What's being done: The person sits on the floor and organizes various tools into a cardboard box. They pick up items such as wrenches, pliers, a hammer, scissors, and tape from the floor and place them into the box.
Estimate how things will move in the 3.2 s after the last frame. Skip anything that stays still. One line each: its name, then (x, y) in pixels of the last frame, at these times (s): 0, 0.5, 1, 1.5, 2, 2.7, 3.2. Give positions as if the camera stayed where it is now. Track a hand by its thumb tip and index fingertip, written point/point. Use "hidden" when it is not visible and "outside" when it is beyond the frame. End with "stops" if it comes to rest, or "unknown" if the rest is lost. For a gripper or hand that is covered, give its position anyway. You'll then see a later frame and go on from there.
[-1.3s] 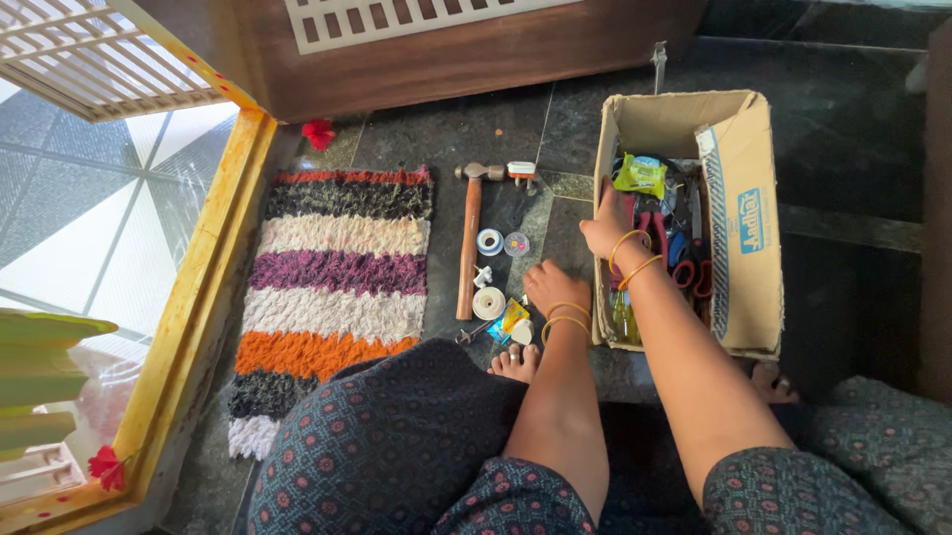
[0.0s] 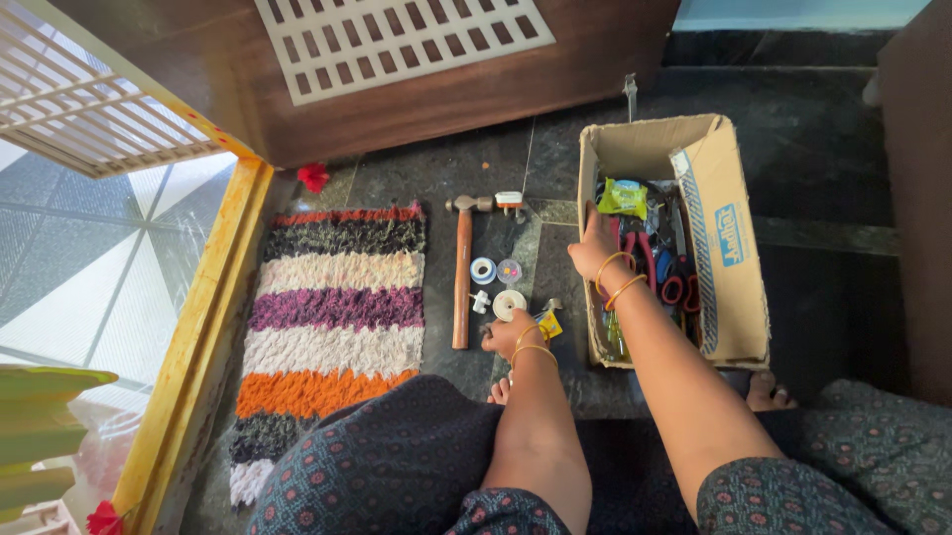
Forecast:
white tape roll: (509, 305) (524, 283) stops
thin metal wrench: (538, 314) (549, 301) (556, 299) (555, 296) (554, 295) (557, 291) (556, 281)
left hand: (516, 311)/(507, 321) (519, 321)/(514, 317) (538, 327)/(521, 309) (528, 321)/(523, 321) (550, 310)/(542, 316) (552, 317)/(538, 313) (553, 309)/(545, 306)

